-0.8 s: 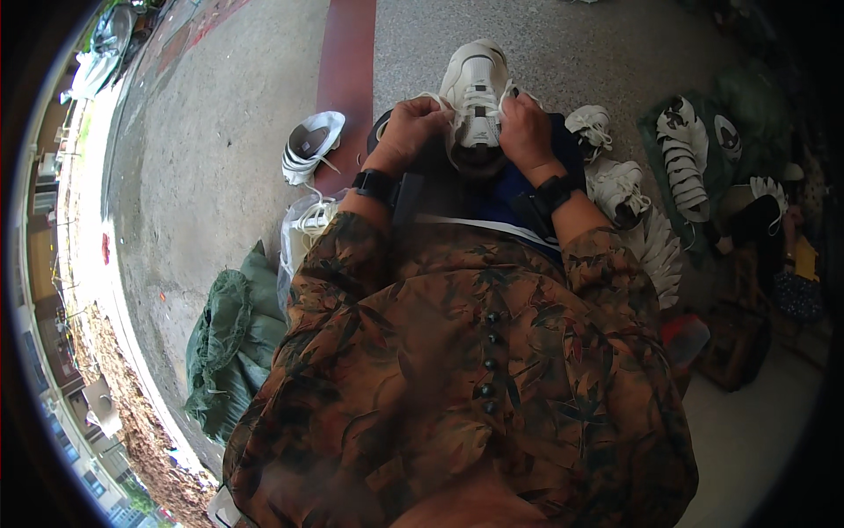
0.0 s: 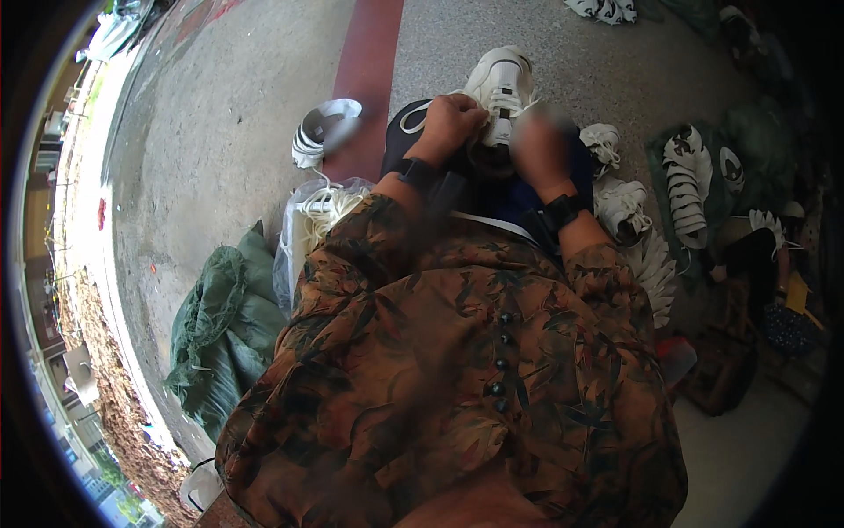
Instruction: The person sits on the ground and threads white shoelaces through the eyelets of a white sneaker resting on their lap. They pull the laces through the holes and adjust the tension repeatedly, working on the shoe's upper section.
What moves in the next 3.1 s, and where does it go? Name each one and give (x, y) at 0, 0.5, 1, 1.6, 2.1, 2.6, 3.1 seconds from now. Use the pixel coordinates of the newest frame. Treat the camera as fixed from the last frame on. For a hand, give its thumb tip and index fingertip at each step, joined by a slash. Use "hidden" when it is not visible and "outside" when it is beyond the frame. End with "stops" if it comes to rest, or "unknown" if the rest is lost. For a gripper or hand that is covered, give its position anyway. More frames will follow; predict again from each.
white shoelace: (501, 103) (478, 102) (495, 99) (526, 124) (525, 146) (523, 113) (526, 127)
left hand: (482, 114)/(474, 115) (489, 127)/(478, 125) (473, 118)/(471, 115) (507, 123)/(499, 125) (509, 124)/(502, 125) stops
right hand: (523, 129)/(526, 127) (497, 122)/(498, 119) (492, 123)/(491, 122) (554, 143)/(559, 146) (553, 162)/(560, 167) (529, 152)/(528, 152) (535, 145)/(540, 149)

